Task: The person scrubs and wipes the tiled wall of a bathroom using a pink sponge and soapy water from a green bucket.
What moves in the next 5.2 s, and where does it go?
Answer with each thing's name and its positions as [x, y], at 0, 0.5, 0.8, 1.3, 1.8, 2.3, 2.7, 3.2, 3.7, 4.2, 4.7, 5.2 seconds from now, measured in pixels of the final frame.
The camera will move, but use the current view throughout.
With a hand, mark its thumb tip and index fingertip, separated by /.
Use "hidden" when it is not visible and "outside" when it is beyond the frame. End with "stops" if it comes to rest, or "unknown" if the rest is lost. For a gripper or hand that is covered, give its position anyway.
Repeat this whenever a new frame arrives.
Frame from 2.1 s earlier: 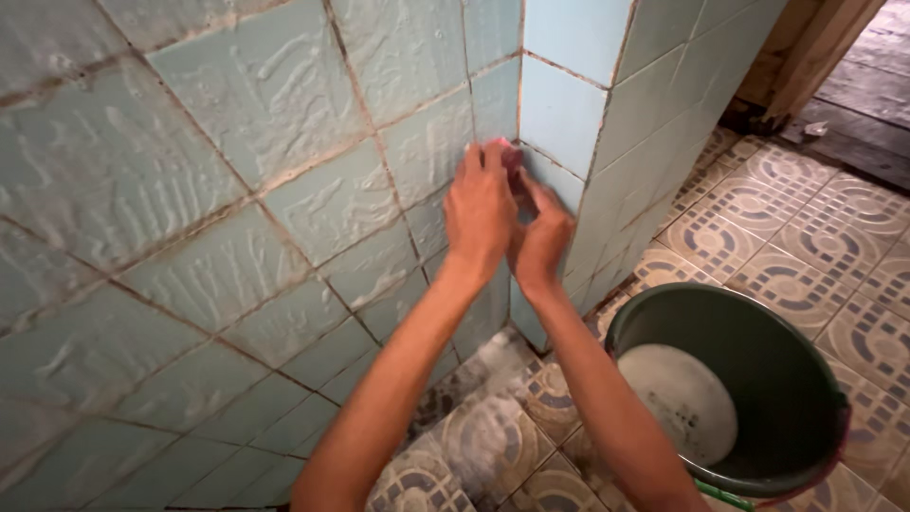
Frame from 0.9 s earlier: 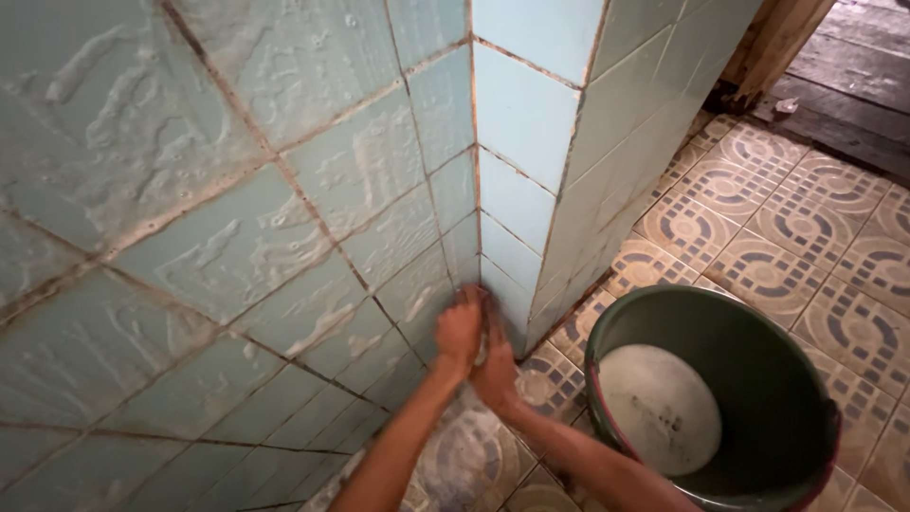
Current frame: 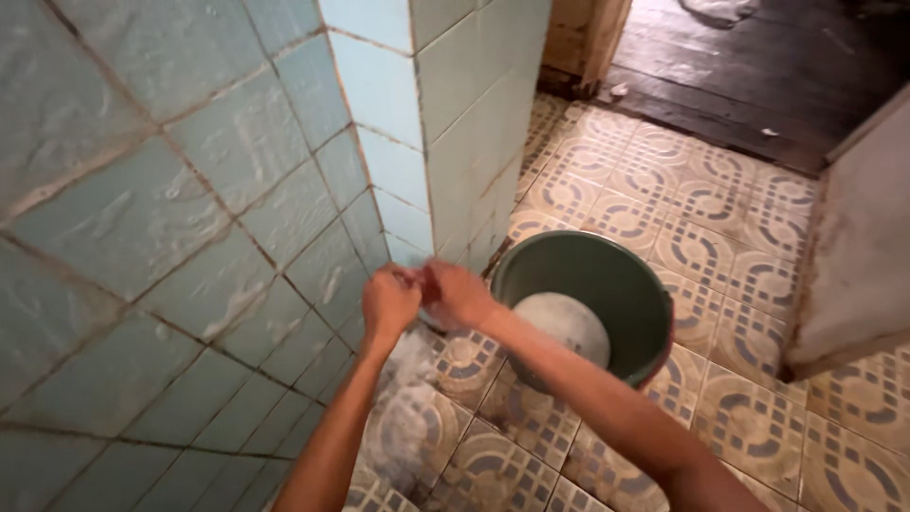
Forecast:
pink scrubbing sponge: [421, 282] [570, 313] [575, 335] [554, 329] [558, 336] [500, 263] [323, 244] [270, 308] [231, 340] [339, 235] [380, 277] [325, 210]
left hand: [417, 276]/[408, 278] [529, 310]/[519, 283] [555, 335]/[551, 314] [548, 321]/[546, 310] [542, 320]/[541, 305] [402, 285]/[402, 274] [272, 345]/[269, 329] [231, 352]/[231, 339] [274, 278]/[259, 262] [321, 252]/[302, 232] [374, 280]/[371, 270] [320, 221]/[309, 207]
right hand: [422, 294]/[429, 279] [544, 316]/[549, 314] [555, 334]/[563, 338] [537, 318]/[547, 317] [532, 313]/[546, 305] [484, 271]/[506, 234] [316, 262]/[329, 221] [268, 326]/[272, 284] [286, 329]/[282, 304] [331, 250]/[344, 211] [376, 282]/[378, 267] [324, 227]/[340, 205]

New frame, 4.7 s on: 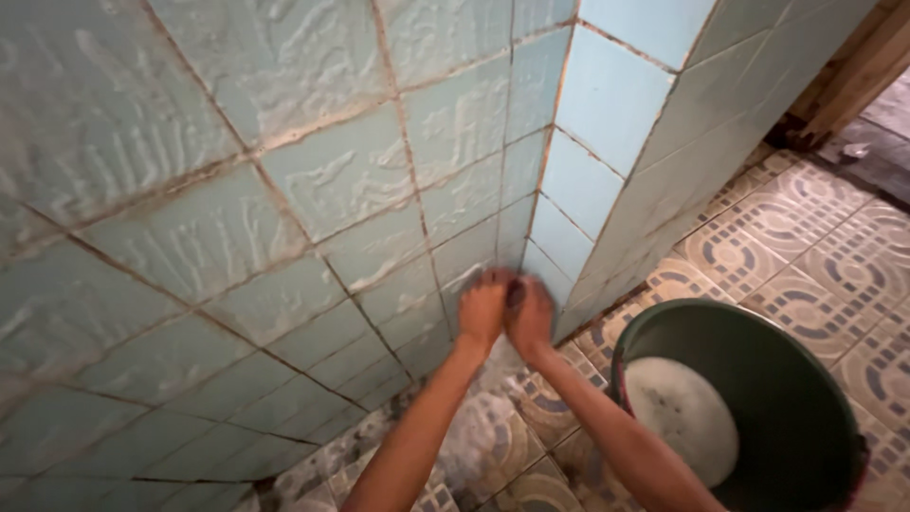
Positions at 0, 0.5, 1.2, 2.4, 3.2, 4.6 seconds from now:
pink scrubbing sponge: [512, 290] [502, 215] [463, 237] [474, 300] [506, 266] [518, 271]
left hand: [504, 290]/[505, 280] [496, 226]/[491, 210] [456, 252]/[447, 236] [465, 294]/[461, 287] [504, 282]/[498, 263] [516, 267]/[510, 258]
right hand: [508, 294]/[515, 281] [493, 231]/[514, 214] [453, 255]/[476, 236] [468, 301]/[477, 294] [496, 278]/[514, 267] [514, 303]/[523, 273]

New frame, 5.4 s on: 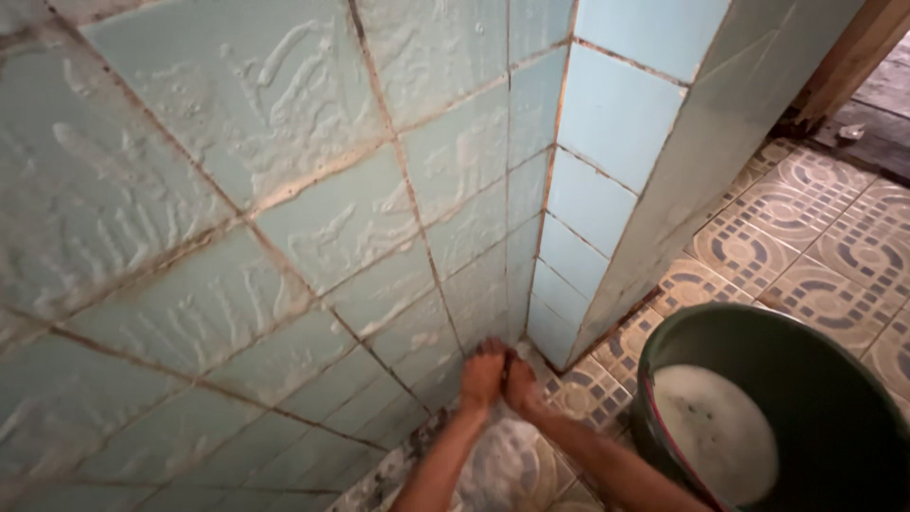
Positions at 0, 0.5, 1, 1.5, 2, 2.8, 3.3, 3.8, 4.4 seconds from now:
pink scrubbing sponge: [506, 356] [509, 338] [515, 341] [509, 329] [478, 343] [468, 355] [482, 265] [500, 309] [475, 341]
left hand: [495, 358]/[492, 345] [500, 351]/[510, 333] [478, 357]/[473, 351] [477, 355]/[471, 349] [471, 357]/[466, 346] [467, 362]/[464, 351] [477, 286]/[468, 264] [494, 326]/[491, 302] [467, 345]/[459, 328]
right hand: [494, 375]/[500, 362] [505, 355]/[514, 346] [508, 353]/[519, 347] [499, 348]/[511, 342] [480, 364]/[490, 353] [469, 378]/[474, 348] [475, 297]/[494, 267] [494, 333]/[504, 309] [468, 361]/[477, 342]

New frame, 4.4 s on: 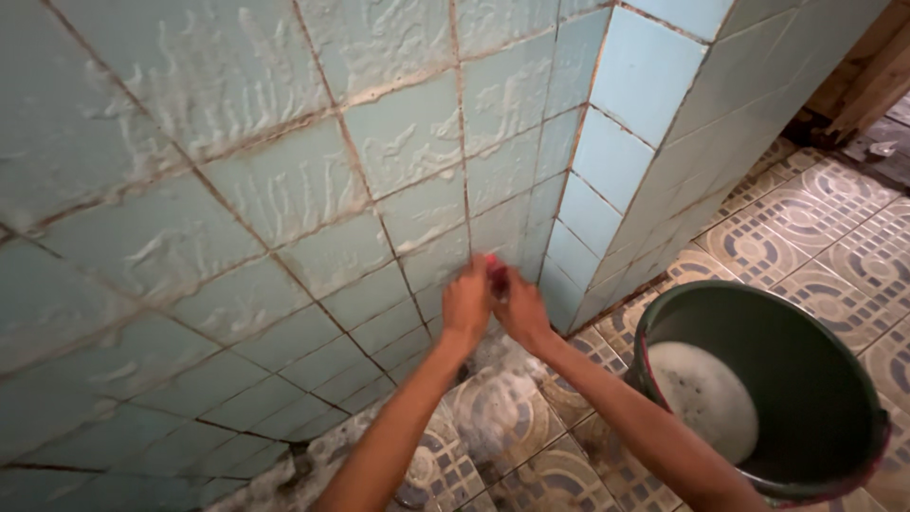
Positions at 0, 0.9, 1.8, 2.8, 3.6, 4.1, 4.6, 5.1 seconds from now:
pink scrubbing sponge: [496, 274] [489, 286] [431, 231] [398, 270] [413, 312] [371, 265] [346, 372] [352, 384]
left hand: [490, 276]/[484, 261] [482, 289]/[477, 280] [423, 246]/[413, 236] [385, 280]/[363, 272] [390, 275]/[378, 267] [316, 295]/[307, 288] [252, 342]/[243, 339] [282, 365]/[269, 353]
right hand: [488, 292]/[497, 277] [480, 307]/[490, 296] [428, 260]/[441, 237] [413, 284]/[413, 263] [411, 323]/[402, 312] [384, 286]/[384, 260] [358, 373]/[340, 365] [364, 382]/[349, 379]

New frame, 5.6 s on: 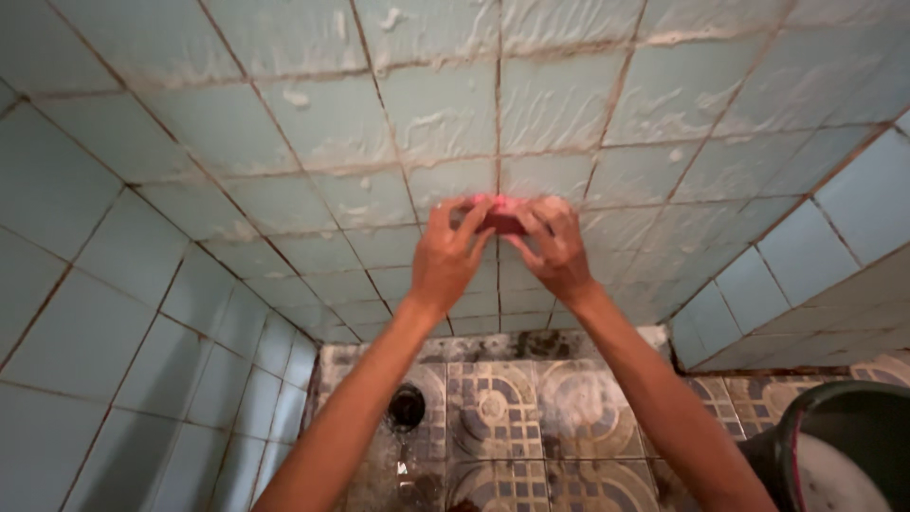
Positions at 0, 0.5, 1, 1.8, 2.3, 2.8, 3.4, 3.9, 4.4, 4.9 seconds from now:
pink scrubbing sponge: [503, 215] [501, 293] [577, 237] [684, 204] [622, 290] [676, 234] [644, 202] [538, 296] [508, 247] [441, 268]
left hand: [487, 234]/[484, 201] [492, 300]/[490, 288] [560, 247]/[554, 238] [662, 213]/[655, 200] [607, 295]/[606, 285] [643, 247]/[635, 238] [611, 213]/[602, 196] [517, 301]/[512, 294] [481, 250]/[476, 242] [416, 268]/[417, 262]
right hand: [510, 236]/[519, 211] [517, 306]/[504, 286] [581, 258]/[590, 240] [683, 231]/[701, 201] [628, 306]/[632, 285] [673, 259]/[685, 238] [663, 226]/[668, 198] [566, 311]/[556, 295] [528, 269]/[528, 248] [468, 286]/[458, 262]

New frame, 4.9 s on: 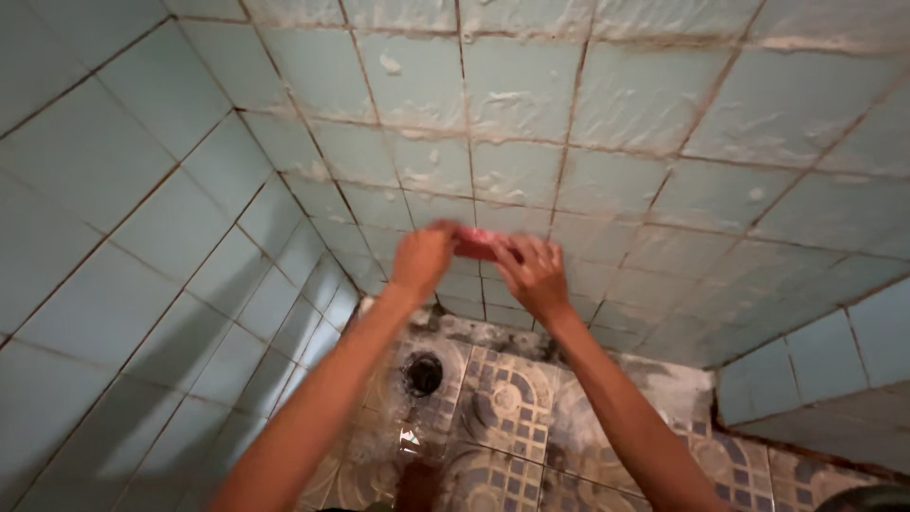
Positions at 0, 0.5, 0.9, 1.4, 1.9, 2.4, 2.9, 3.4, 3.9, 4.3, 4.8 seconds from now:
pink scrubbing sponge: [478, 243] [472, 220] [452, 265] [433, 238] [441, 222] [462, 281] [469, 233] [625, 223] [565, 269] [682, 222] [591, 221]
left hand: [454, 238]/[456, 233] [455, 226]/[446, 213] [443, 269]/[437, 261] [418, 245]/[413, 234] [420, 230]/[409, 211] [451, 288]/[449, 276] [450, 237]/[444, 217] [514, 231]/[505, 192] [537, 231]/[527, 196] [540, 233]/[524, 192] [573, 232]/[573, 205]
right hand: [500, 266]/[495, 240] [492, 245]/[487, 226] [475, 278]/[464, 263] [457, 254]/[452, 243] [468, 247]/[461, 223] [486, 297]/[480, 286] [485, 261]/[481, 230] [620, 245]/[649, 218] [586, 282]/[573, 266] [677, 252]/[698, 226] [593, 237]/[583, 217]

